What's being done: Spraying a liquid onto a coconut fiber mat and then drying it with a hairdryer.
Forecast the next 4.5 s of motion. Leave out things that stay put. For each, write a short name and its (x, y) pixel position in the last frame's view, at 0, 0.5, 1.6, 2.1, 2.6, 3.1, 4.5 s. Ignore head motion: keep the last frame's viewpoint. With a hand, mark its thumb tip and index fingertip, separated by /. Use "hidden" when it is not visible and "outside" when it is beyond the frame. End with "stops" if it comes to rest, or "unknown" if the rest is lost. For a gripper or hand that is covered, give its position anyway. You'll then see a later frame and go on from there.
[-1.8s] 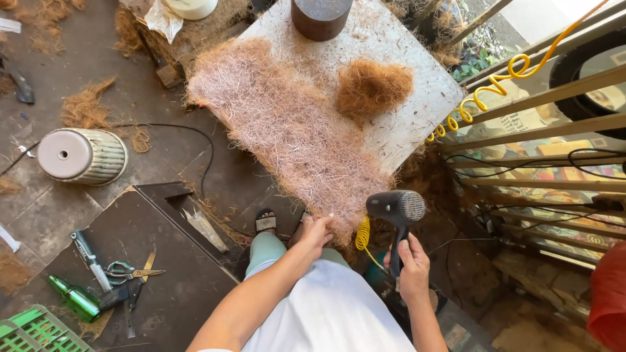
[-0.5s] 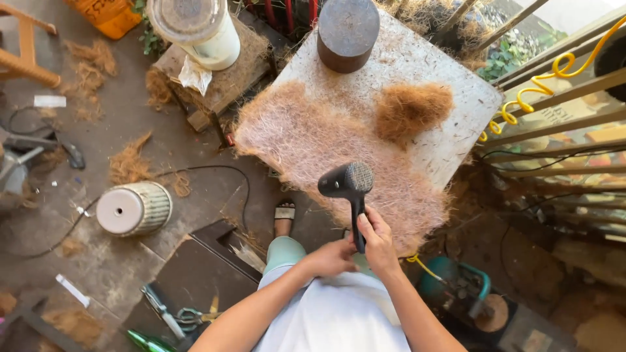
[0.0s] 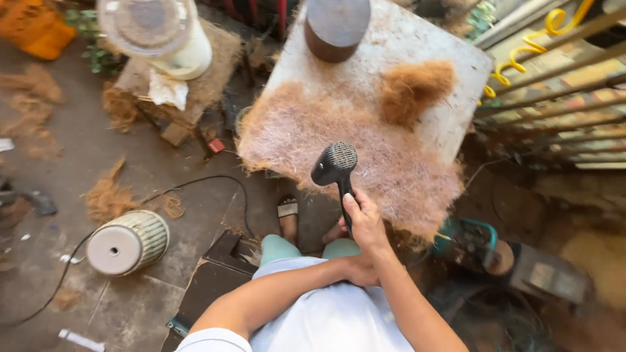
black hairdryer: (335, 166) (348, 151) (313, 133) (318, 126) (332, 114) (307, 117) (330, 110)
left hand: (394, 284)/(403, 279) (382, 316)/(394, 316) (355, 305)/(369, 308) (354, 302)/(368, 301) (354, 288)/(361, 290) (353, 288)/(359, 288) (361, 281)/(367, 285)
right hand: (346, 196)/(340, 190) (357, 187)/(346, 179) (320, 165)/(312, 170) (323, 159)/(317, 162) (335, 144)/(328, 148) (315, 146)/(309, 152) (336, 139)/(330, 144)

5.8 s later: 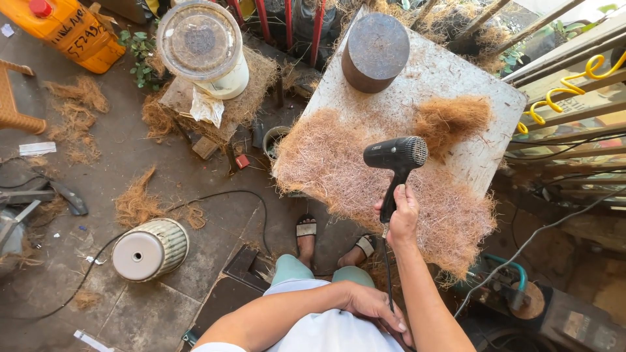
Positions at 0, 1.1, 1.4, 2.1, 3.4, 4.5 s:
black hairdryer: (397, 157) (383, 189) (407, 175) (371, 192) (438, 175) (426, 185)
left hand: (403, 329)/(409, 340) (404, 348)/outside (411, 338)/outside (407, 344)/outside (419, 329)/(417, 346) (409, 345)/outside
right hand: (400, 186)/(392, 188) (395, 217)/(386, 214) (413, 205)/(404, 204) (385, 222)/(376, 212) (439, 205)/(429, 203) (432, 214)/(423, 215)

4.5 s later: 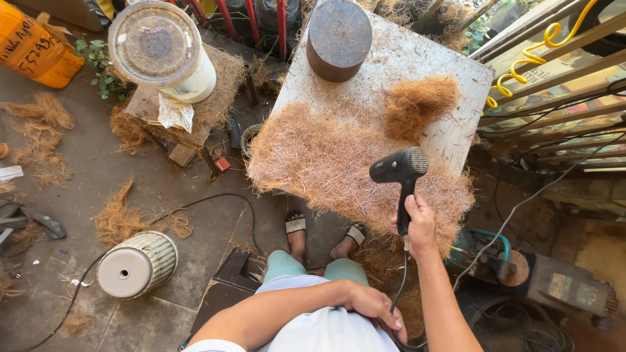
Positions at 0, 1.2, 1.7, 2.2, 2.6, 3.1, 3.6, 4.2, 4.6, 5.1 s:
black hairdryer: (401, 169) (416, 204) (391, 179) (359, 186) (429, 214) (446, 230) (441, 220) (410, 192) (394, 180) (413, 158)
left hand: (399, 328)/(404, 339) (399, 341)/outside (402, 320)/(403, 329) (400, 322)/(398, 331) (405, 351)/outside outside (415, 348)/outside (425, 332)/(430, 322) (418, 317)/(422, 313) (413, 300)/(410, 299)
right hand: (409, 197)/(401, 199) (416, 234)/(407, 231) (397, 210)/(388, 202) (372, 214)/(362, 209) (427, 244)/(417, 249) (443, 260)/(432, 261) (442, 249)/(431, 250) (416, 223)/(406, 216) (404, 210)/(399, 194) (415, 185)/(402, 189)

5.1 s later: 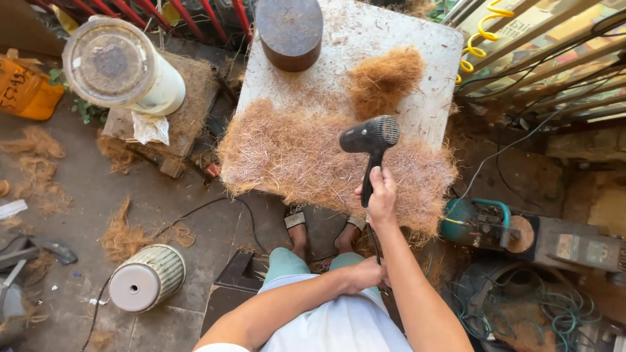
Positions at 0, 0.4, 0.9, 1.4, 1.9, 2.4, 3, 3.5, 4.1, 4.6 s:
black hairdryer: (372, 139) (302, 146) (265, 156) (361, 169) (410, 204) (443, 195) (467, 166) (492, 174) (478, 176) (460, 208)
left hand: (397, 282)/(395, 281) (381, 270)/(384, 266) (365, 282)/(373, 276) (370, 308)/(377, 312) (382, 318)/(384, 326) (406, 304)/(409, 310) (430, 291)/(445, 290) (441, 287)/(449, 287) (442, 298)/(443, 294) (431, 318)/(431, 316)
right hand: (377, 167)/(366, 173) (317, 173)/(309, 171) (281, 182)/(276, 174) (364, 200)/(357, 204) (413, 236)/(403, 234) (444, 226)/(433, 231) (468, 195)/(457, 195) (491, 202)/(480, 207) (480, 202)/(470, 206) (468, 238)/(458, 232)

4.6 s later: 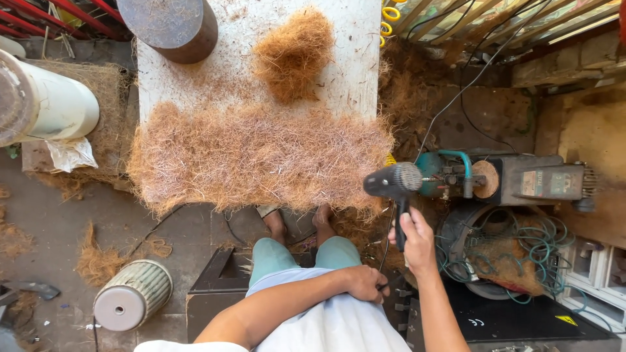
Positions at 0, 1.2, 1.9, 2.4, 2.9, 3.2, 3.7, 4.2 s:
black hairdryer: (394, 184) (324, 163) (208, 166) (153, 171) (144, 176) (144, 162) (144, 172) (170, 182)
left hand: (381, 300)/(386, 296) (352, 278)/(352, 279) (310, 281)/(316, 277) (282, 269)/(286, 258) (280, 271)/(283, 260) (285, 264)/(287, 256) (291, 266)/(293, 258) (296, 279)/(302, 269)
right hand: (404, 216)/(397, 209) (335, 195)/(329, 201) (229, 193)/(227, 190) (179, 192)/(176, 190) (169, 198)/(167, 196) (169, 186)/(166, 182) (169, 195)/(166, 190) (193, 207)/(196, 206)

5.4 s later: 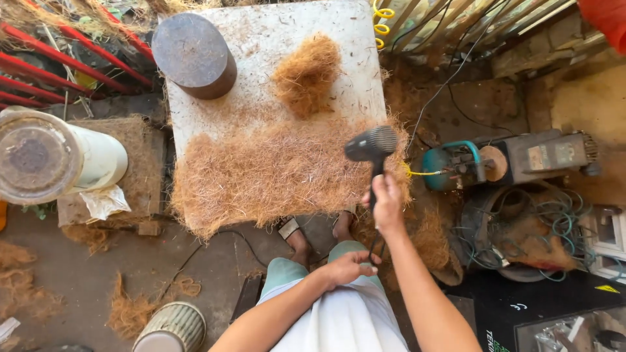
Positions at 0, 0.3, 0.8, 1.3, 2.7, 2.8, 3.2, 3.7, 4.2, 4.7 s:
black hairdryer: (373, 147) (428, 156) (364, 195) (361, 201) (351, 153) (372, 150) (416, 159) (438, 171) (539, 67) outside
left hand: (377, 272)/(380, 264) (391, 275)/(392, 264) (376, 287)/(379, 270) (368, 287)/(371, 272) (384, 270)/(381, 255) (385, 272)/(382, 255) (387, 275)/(384, 250) (393, 282)/(399, 255) (472, 217)/(473, 188) (543, 48)/(528, 25)
right hand: (379, 174)/(370, 177) (430, 183)/(419, 187) (377, 224)/(369, 219) (372, 229)/(364, 233) (362, 179)/(354, 186) (378, 178)/(370, 180) (420, 187)/(411, 191) (442, 206)/(433, 192) (538, 116)/(521, 102) outside

